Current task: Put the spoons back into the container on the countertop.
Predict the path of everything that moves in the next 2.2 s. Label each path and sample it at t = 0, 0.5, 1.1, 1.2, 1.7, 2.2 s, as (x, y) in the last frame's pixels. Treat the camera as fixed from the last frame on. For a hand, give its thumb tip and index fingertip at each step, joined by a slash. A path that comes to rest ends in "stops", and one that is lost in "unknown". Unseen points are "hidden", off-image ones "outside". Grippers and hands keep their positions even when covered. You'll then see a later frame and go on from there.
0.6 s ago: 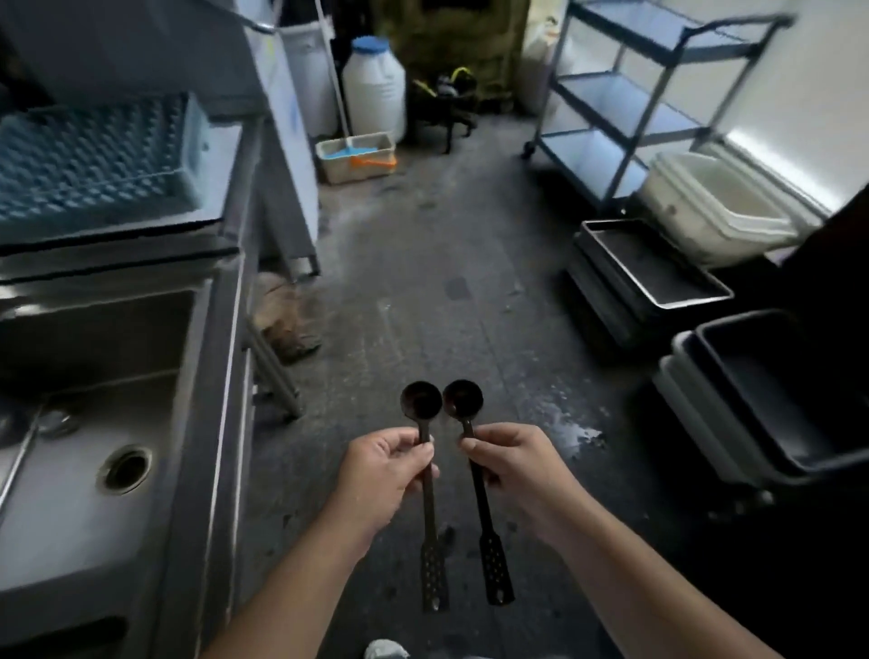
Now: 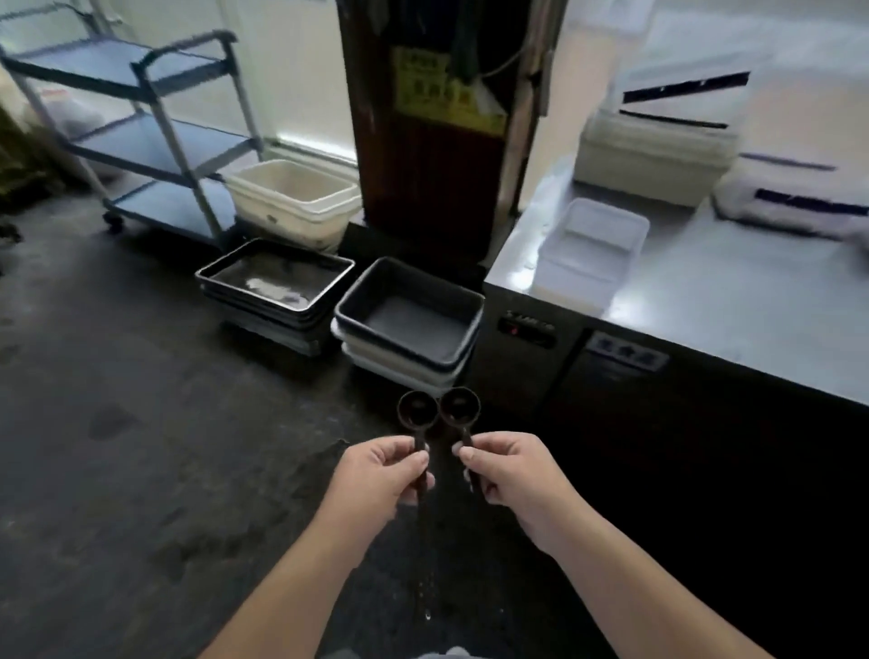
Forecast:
dark brown long-handled measuring spoon: (422, 500) (544, 338) (581, 241) (586, 235) (585, 252) (575, 263)
dark brown long-handled measuring spoon: (477, 495) (587, 349) (615, 256) (618, 252) (602, 258) (594, 274)
left hand: (428, 458)/(436, 453) (562, 311)/(568, 313) (594, 224)/(598, 225) (598, 222)/(604, 220) (588, 243)/(597, 241) (577, 255)/(582, 253)
right hand: (454, 452)/(443, 456) (583, 314)/(576, 310) (618, 239)/(612, 233) (624, 240)/(618, 231) (606, 251)/(597, 246) (601, 268)/(598, 266)

